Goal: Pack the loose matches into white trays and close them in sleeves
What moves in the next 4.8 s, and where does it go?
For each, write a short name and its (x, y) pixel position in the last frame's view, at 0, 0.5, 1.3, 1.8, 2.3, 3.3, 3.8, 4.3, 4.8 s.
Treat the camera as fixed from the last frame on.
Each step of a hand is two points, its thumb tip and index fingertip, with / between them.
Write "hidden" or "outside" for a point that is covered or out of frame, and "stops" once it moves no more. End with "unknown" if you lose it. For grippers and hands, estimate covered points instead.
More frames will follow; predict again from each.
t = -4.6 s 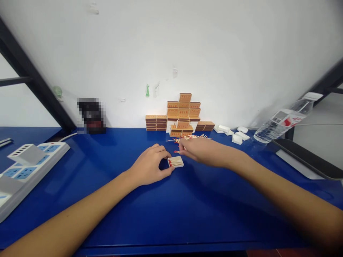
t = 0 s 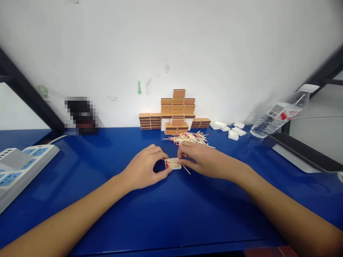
few red-tipped matches: hidden hidden hidden (185, 156) (183, 154) (174, 165) stops
right hand: (180, 161)/(182, 164) (179, 159)/(183, 164) (178, 157)/(180, 159) (189, 158)/(193, 157) (185, 156)/(189, 159) (178, 163)/(181, 167) (178, 165)/(182, 168) (177, 163)/(181, 167) (177, 162)/(179, 165)

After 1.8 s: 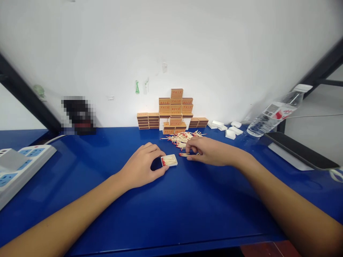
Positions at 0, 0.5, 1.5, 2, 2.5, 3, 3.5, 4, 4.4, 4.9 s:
few red-tipped matches: (183, 155) (181, 154) (172, 164) (172, 164) (171, 163) (171, 163) (173, 161) (172, 162) (169, 165) hidden
right hand: (187, 157)/(191, 156) (183, 155)/(187, 158) (176, 162)/(179, 166) (177, 164)/(180, 167) (175, 163)/(179, 166) (175, 162)/(177, 165) (178, 158)/(182, 161) (177, 158)/(179, 161) (173, 162)/(174, 165) (184, 148)/(187, 152)

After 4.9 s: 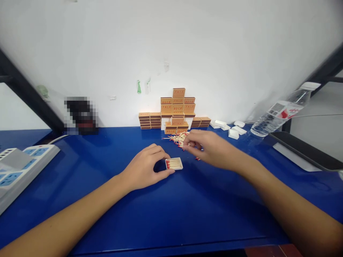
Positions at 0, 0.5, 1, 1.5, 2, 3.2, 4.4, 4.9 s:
few red-tipped matches: (198, 158) (198, 158) (191, 157) (170, 166) (173, 163) stops
right hand: (185, 148)/(189, 152) (201, 159)/(203, 157) (192, 158)/(198, 162) (172, 168)/(177, 170) (175, 165)/(179, 167) (174, 164)/(178, 168) (180, 161)/(182, 162) (181, 163)/(185, 165)

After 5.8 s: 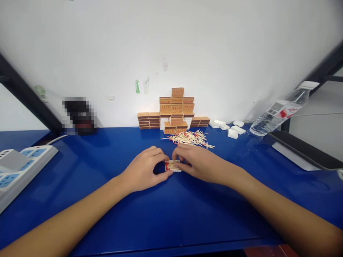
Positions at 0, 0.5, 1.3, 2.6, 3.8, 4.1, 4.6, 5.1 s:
right hand: (177, 164)/(177, 164) (176, 163)/(179, 167) (176, 162)/(172, 167) (180, 157)/(184, 160) (175, 162)/(178, 165) (178, 159)/(179, 164) (186, 144)/(190, 150) (185, 149)/(187, 153)

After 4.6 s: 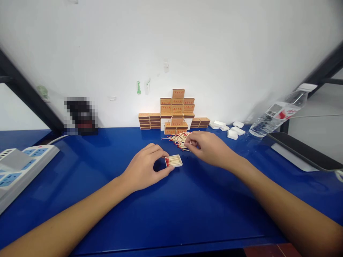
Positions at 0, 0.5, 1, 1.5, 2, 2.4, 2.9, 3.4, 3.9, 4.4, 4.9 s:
red-tipped match: hidden (180, 149) (171, 161) hidden hidden hidden hidden hidden hidden hidden hidden
red-tipped match: hidden hidden hidden hidden (186, 148) (177, 153) (171, 161) stops
right hand: (187, 145)/(190, 150) (185, 150)/(187, 153) (177, 159)/(176, 162) (189, 144)/(190, 147) (189, 147)/(191, 150) (183, 153)/(185, 156) (180, 162)/(181, 165) (177, 161)/(171, 163) (174, 162)/(176, 165) (175, 161)/(178, 164) (175, 160)/(179, 163)

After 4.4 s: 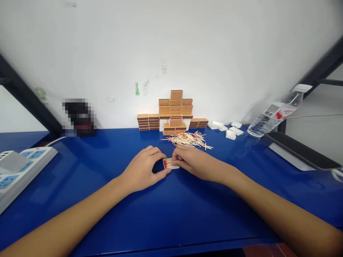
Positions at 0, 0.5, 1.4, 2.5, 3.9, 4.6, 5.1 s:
white matchbox tray: (171, 164) (171, 164) (172, 163) (165, 155) (165, 148) hidden hidden
orange matchbox sleeve: (203, 120) (203, 120) (203, 120) (202, 119) (177, 143) (166, 153) (146, 115)
left hand: (170, 169)/(169, 162) (170, 169)/(169, 162) (170, 169)/(169, 162) (164, 159)/(162, 153) (165, 154)/(163, 144) (169, 166)/(165, 150) (147, 124)/(142, 118)
right hand: (174, 162)/(177, 165) (174, 161)/(178, 164) (183, 146)/(186, 149) (201, 118)/(209, 121) (181, 140)/(186, 148) (173, 158)/(162, 150) (181, 146)/(177, 138)

